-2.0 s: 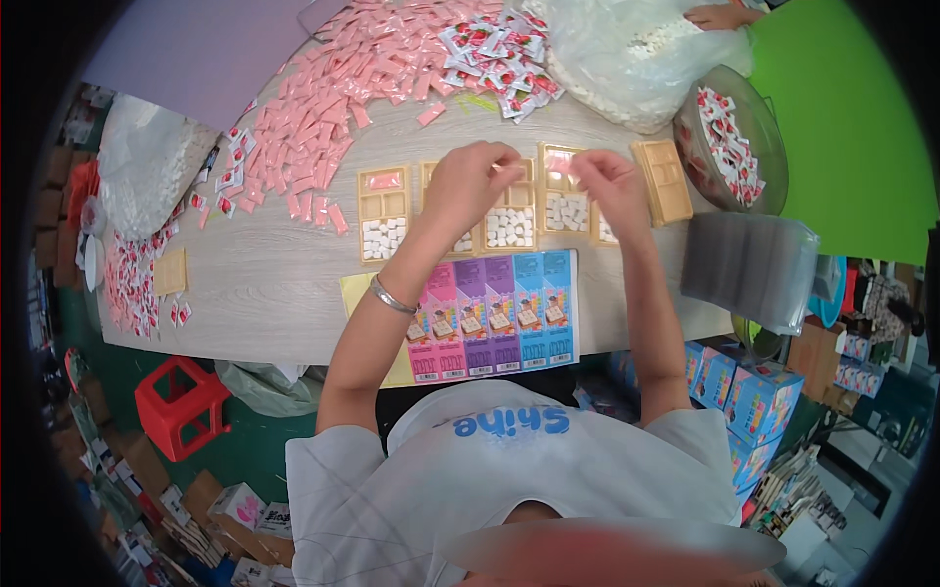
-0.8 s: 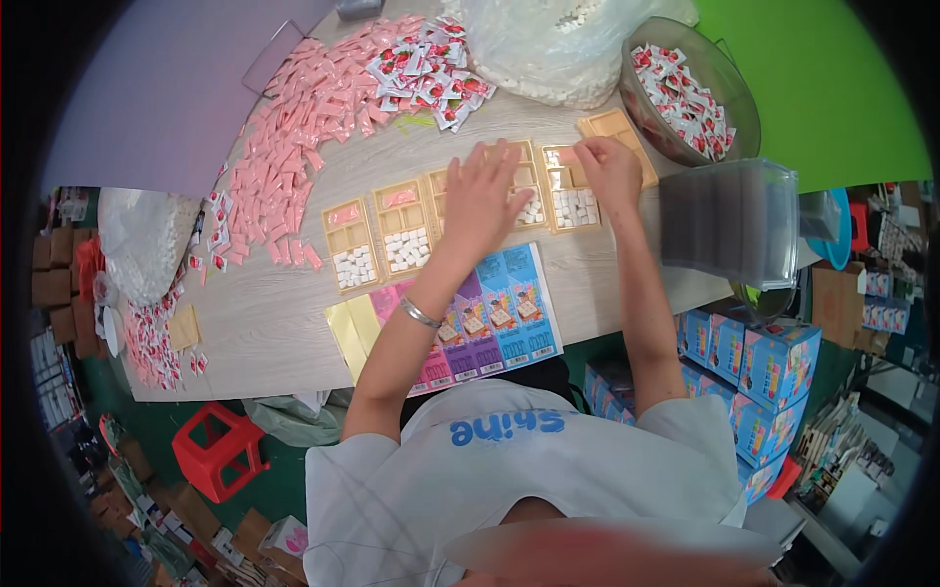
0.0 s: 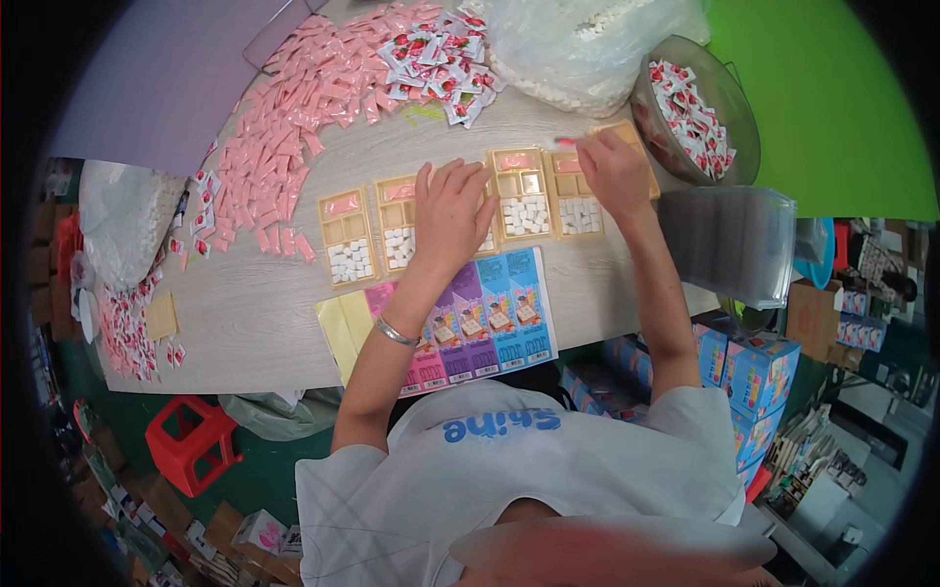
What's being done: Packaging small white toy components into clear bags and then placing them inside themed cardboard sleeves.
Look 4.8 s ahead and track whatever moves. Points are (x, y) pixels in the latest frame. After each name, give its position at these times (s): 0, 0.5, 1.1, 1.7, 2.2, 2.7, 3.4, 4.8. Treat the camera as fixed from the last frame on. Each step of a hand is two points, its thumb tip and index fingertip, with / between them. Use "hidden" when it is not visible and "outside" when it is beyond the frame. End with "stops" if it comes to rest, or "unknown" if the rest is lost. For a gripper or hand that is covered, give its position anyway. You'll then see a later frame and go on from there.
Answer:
strawberry print sachet: hidden hidden hidden (515, 117) (473, 170) (467, 174) stops
strawberry print sachet: hidden hidden hidden (518, 138) (516, 154) (516, 155) stops
strawberry print sachet: (567, 142) (571, 165) hidden hidden hidden (574, 165) stops
left hand: (492, 198)/(484, 165) (570, 199)/(564, 163) (538, 186)/(526, 159) (515, 127)/(508, 118) (460, 163)/(461, 162) (425, 186)/(423, 181) (490, 216)/(465, 168) (455, 217)/(419, 177)
right hand: (583, 147)/(582, 142) (581, 174)/(576, 161) (474, 85)/(486, 80) (527, 114)/(522, 109) (527, 151)/(530, 145) (481, 170)/(482, 171) (498, 97)/(498, 93) (529, 159)/(524, 152)

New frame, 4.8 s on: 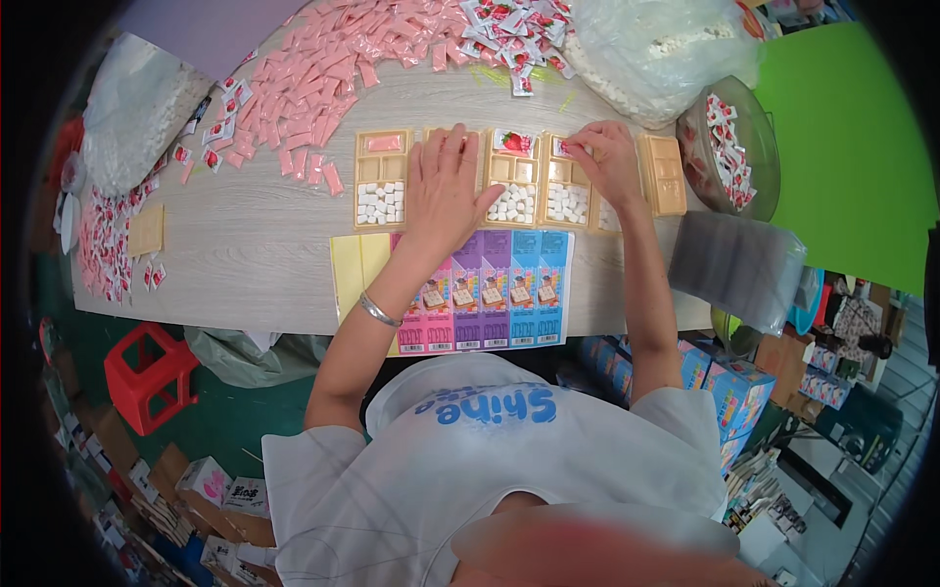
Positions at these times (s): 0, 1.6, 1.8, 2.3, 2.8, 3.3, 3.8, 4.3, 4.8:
strawberry print sachet: hidden (492, 189) (450, 191) (389, 140) stops
clear plastic lid: hidden hidden hidden hidden hidden hidden (773, 271) (774, 274) (851, 324)
left hand: (495, 185)/(469, 136) (479, 171)/(491, 181) (446, 181)/(456, 189) (394, 169)/(371, 133) (414, 185)/(391, 134) (484, 313)/(480, 260) (462, 312)/(458, 261) unknown
right hand: (575, 147)/(572, 140) (514, 202)/(506, 198) (464, 184)/(461, 171) (403, 131)/(411, 125) (647, 207)/(649, 205) (775, 287)/(778, 289) (775, 274)/(768, 273) (774, 275)/(770, 276) (822, 345)/(815, 342)

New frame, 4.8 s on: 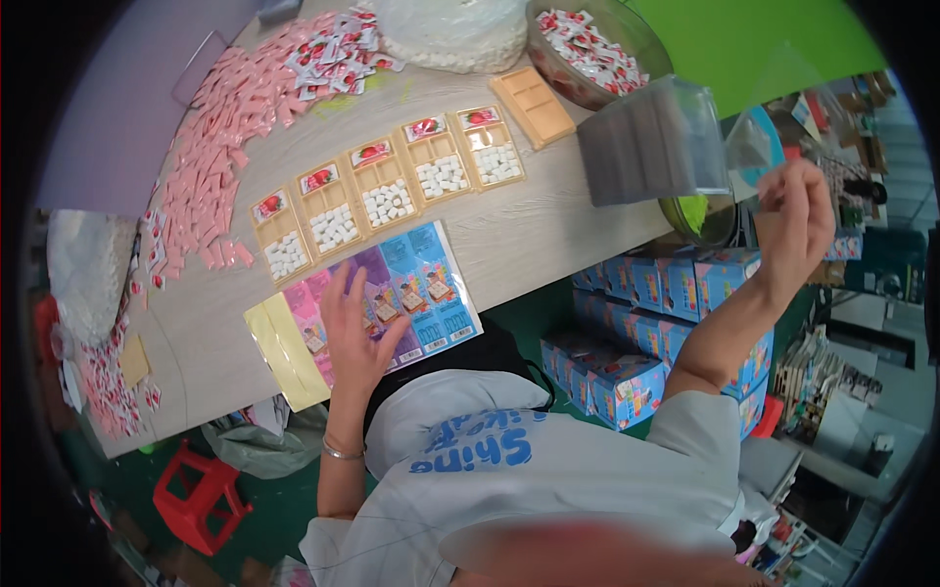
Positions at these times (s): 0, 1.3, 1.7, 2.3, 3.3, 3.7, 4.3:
clear plastic lid: (786, 117) (492, 148) (496, 154) stops
clear plastic lid: hidden (686, 131) (687, 132) (427, 156) (436, 153) stops
clear plastic lid: hidden hidden hidden hidden (679, 128) (686, 131) (703, 106)
left hand: (411, 317)/(373, 264) (544, 203)/(516, 143) (513, 231)/(489, 174) (441, 199)/(436, 177) (452, 187)/(420, 139) (423, 196)/(393, 151) (474, 250)/(453, 196)
right hand: (771, 165)/(761, 167) (679, 135)/(679, 134) (686, 133)/(681, 134) (501, 170)/(497, 182) (676, 135)/(676, 132) (683, 128)/(677, 128) (714, 165)/(704, 172)

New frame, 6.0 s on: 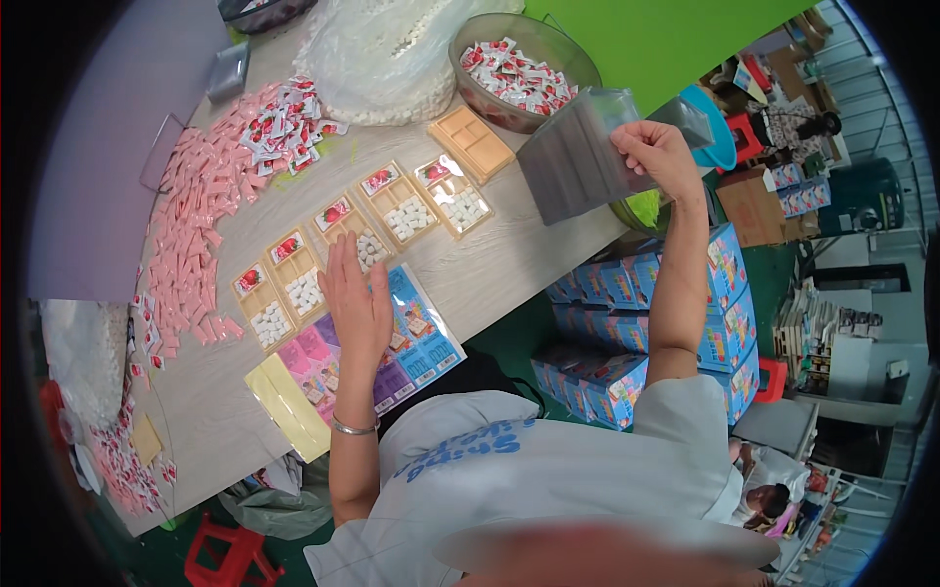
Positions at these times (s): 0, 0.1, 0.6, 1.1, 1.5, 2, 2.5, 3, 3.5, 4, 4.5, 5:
clear plastic lid: (617, 139) (619, 139) (339, 278) (301, 267) stops
clear plastic lid: hidden hidden hidden hidden hidden hidden (620, 139) (349, 280) (258, 303) (258, 307) stops
left hand: (380, 264)/(349, 232) (381, 270)/(351, 238) (358, 283)/(331, 247) (337, 259)/(310, 231) (286, 263)/(271, 231) (339, 267)/(299, 238) (346, 261)/(302, 233) (333, 312)/(314, 280) (273, 306)/(227, 315) (292, 296)/(258, 275) (324, 389)/(293, 375) (308, 361)/(307, 360)
right hand: (613, 133)/(612, 140) (616, 132)/(614, 141) (371, 261)/(379, 273) (348, 260)/(345, 236) (623, 148)/(637, 128) (610, 130)/(609, 127) (619, 131)/(616, 131) (389, 249)/(386, 262) (309, 297)/(303, 269) (368, 321)/(345, 299) (358, 361)/(333, 338) (329, 359)/(308, 356)

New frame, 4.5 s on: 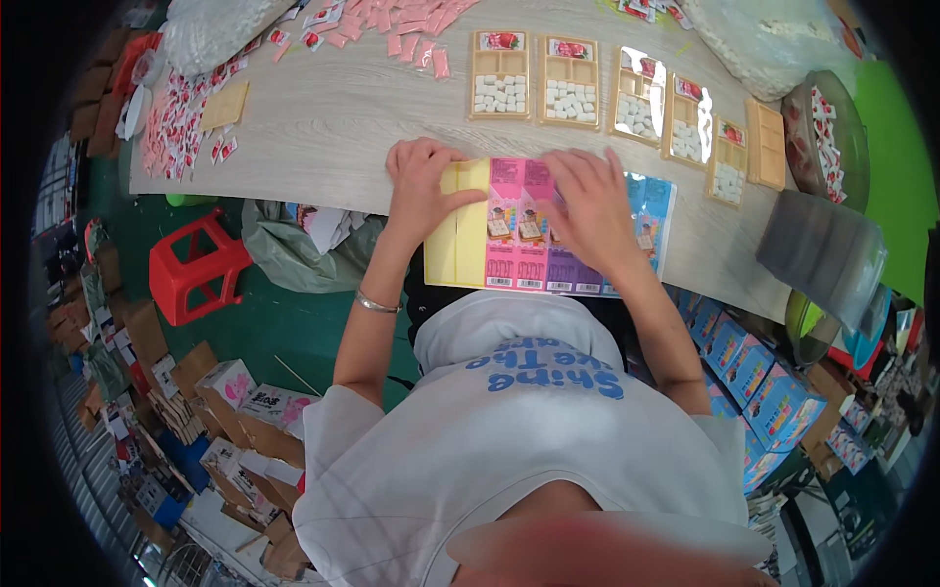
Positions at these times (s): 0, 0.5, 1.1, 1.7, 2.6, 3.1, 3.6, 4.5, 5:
yellow compartment tray with white pieces: (499, 75) (499, 75) (499, 75) (499, 75) (499, 75) (509, 75) (590, 169) (616, 280) (495, 198)
pink label sticker: (502, 223) (502, 223) (518, 251) (509, 101) (513, 70) (510, 63) (578, 150) (611, 271) (529, 217)
strawberry print sachet: (501, 41) (501, 41) (501, 41) (501, 41) (501, 41) (501, 41) (576, 100) hidden hidden
clear plastic lid: (499, 75) (499, 75) (499, 75) (499, 75) (499, 75) (509, 75) (585, 168) (523, 188) (496, 198)
left hand: (476, 191)/(461, 153) (491, 156)/(489, 154) (510, 156)/(487, 148) (484, 101)/(478, 92) (492, 70)/(475, 78) (499, 65)/(476, 55) (549, 146)/(562, 115) (582, 270)/(593, 264) (492, 212)/(496, 183)
right hand: (544, 200)/(547, 161) (515, 173)/(501, 152) (559, 292)/(559, 280) (548, 101)/(569, 82) (534, 68)/(557, 40) (538, 64)/(556, 37) (592, 128)/(590, 92) (605, 293)/(617, 277) (598, 267)/(619, 236)

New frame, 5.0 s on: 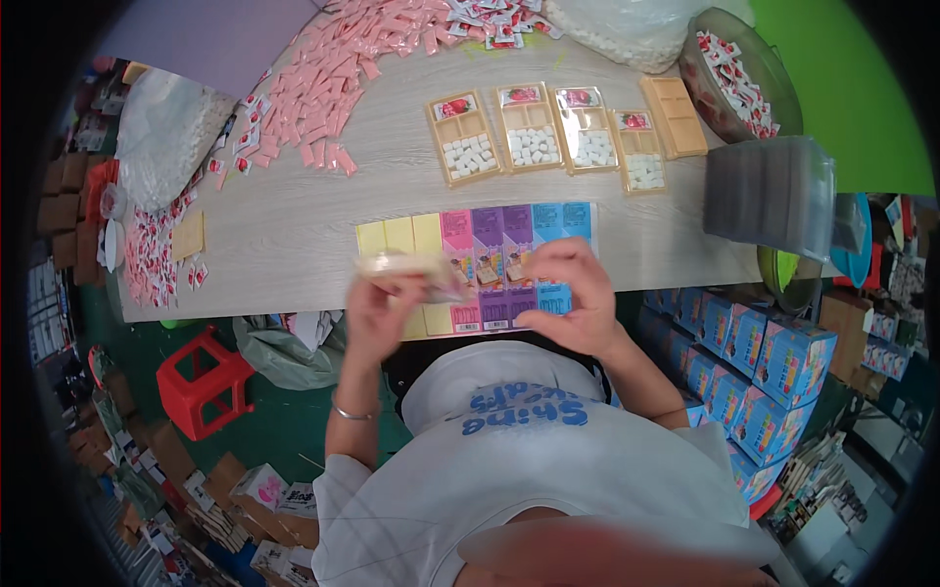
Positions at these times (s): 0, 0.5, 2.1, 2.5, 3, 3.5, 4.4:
yellow compartment tray with white pieces: (408, 273) (288, 225) stops
pink label sticker: (445, 279) (288, 219) stops
pink label sticker: (460, 257) (460, 257) (460, 257) (550, 291) (542, 366) (617, 457) (463, 120)
clear plastic lid: (408, 273) (288, 225) stops
left hand: (415, 284)/(411, 257) (412, 235)/(392, 208) (443, 219)/(438, 217) (452, 190)/(444, 168) (511, 186)/(482, 127) (548, 291)/(562, 236) (445, 122)/(437, 128)
right hand: (520, 304)/(524, 270) (541, 232)/(537, 208) (479, 249)/(476, 242) (644, 265)/(672, 263) (640, 419)/(646, 429) (713, 504)/(708, 518) (498, 116)/(512, 95)

